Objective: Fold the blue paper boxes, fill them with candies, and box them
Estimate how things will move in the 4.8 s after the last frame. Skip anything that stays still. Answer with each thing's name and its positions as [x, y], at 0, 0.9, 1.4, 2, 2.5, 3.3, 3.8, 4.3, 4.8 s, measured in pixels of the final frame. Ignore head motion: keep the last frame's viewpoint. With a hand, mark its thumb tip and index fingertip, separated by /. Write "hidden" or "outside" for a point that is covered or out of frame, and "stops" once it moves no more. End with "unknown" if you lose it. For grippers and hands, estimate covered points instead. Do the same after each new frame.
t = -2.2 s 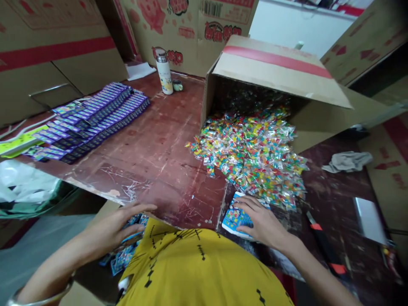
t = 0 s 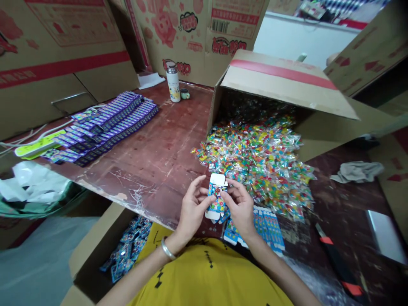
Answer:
blue paper candy box: [216, 197] [214, 206] [208, 212] [192, 193] [207, 196] [208, 198] [210, 201] [210, 199] [153, 225]
left hand: [215, 197]/[207, 179] [213, 202]/[211, 191] [210, 204]/[212, 193] [190, 201]/[189, 190] [207, 202]/[211, 195] [209, 200]/[207, 186] [209, 199]/[201, 186] [208, 202]/[206, 182] [159, 222]/[168, 214]
right hand: [223, 193]/[225, 183] [217, 191]/[219, 192] [219, 194]/[215, 200] [224, 170]/[220, 170] [209, 182]/[208, 187] [214, 192]/[210, 186] [211, 189]/[216, 187] [211, 186]/[214, 190] [230, 199]/[236, 198]

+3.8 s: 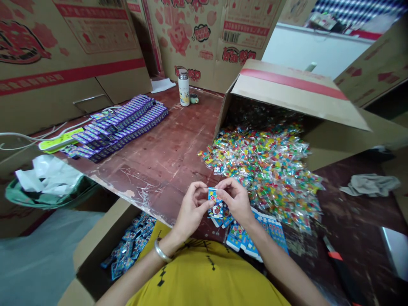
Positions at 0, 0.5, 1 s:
blue paper candy box: [215, 203] [215, 201] [159, 223]
left hand: [215, 201]/[207, 188] [213, 204]/[212, 184] [165, 220]/[173, 213]
right hand: [217, 191]/[222, 189] [217, 188]/[220, 193] [235, 203]/[240, 202]

